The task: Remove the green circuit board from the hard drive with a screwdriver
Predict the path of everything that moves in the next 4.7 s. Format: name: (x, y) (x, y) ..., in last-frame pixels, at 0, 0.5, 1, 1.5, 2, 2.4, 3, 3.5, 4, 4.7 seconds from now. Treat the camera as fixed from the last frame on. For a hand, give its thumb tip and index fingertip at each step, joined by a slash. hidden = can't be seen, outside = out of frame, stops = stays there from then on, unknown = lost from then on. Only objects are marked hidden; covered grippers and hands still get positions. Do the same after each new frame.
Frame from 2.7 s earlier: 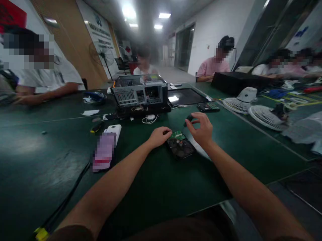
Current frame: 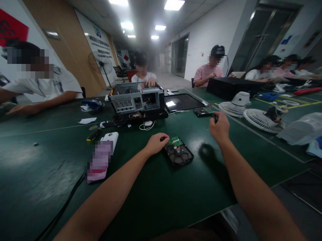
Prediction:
dark green-handled screwdriver: (215, 118) (206, 125) (197, 131) (188, 138) (187, 139) (186, 139) (193, 134) (199, 126) (191, 129) (189, 131)
right hand: (213, 118)/(214, 112) (209, 130)/(209, 129) (208, 130)/(209, 130) (183, 141)/(181, 139) (181, 144)/(179, 141) (181, 144)/(179, 141) (184, 132)/(183, 132) (203, 115)/(198, 121) (195, 120)/(191, 126) (194, 121)/(189, 126)

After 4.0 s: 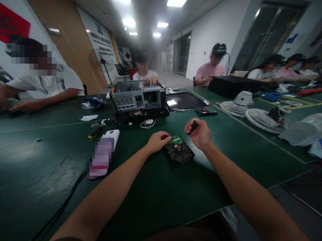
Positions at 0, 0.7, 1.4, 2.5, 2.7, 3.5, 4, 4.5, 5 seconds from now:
dark green-handled screwdriver: (193, 128) (191, 129) (189, 129) (187, 129) (188, 128) (184, 132) stops
right hand: (197, 119)/(193, 124) (195, 119)/(191, 125) (194, 121)/(188, 126) (190, 123)/(188, 125) (193, 121)/(188, 124) (187, 124)/(185, 124) (189, 122)/(182, 123) stops

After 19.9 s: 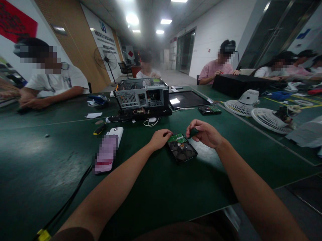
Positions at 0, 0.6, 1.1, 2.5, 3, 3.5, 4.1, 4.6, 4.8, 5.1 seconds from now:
dark green-handled screwdriver: (192, 134) (189, 130) (191, 134) (189, 130) (190, 130) (189, 129) (194, 125) (168, 122) (157, 123) (159, 124)
hard drive with green circuit board: (182, 148) (182, 148) (182, 148) (182, 148) (182, 148) (182, 148) (182, 148) (182, 148) (178, 145) (178, 140)
left hand: (171, 133)/(174, 134) (171, 134)/(173, 134) (171, 133)/(174, 134) (171, 134)/(174, 134) (171, 133)/(174, 134) (171, 133)/(173, 134) (171, 130)/(173, 130) (170, 125)/(171, 117) (160, 125)/(160, 124) (165, 126)/(164, 130)
right hand: (196, 128)/(192, 127) (195, 124)/(190, 124) (195, 129)/(192, 129) (193, 123)/(189, 125) (194, 120)/(187, 123) (193, 122)/(191, 122) (197, 121)/(196, 117) (177, 137)/(184, 123) (170, 153)/(180, 130) (175, 149)/(183, 127)

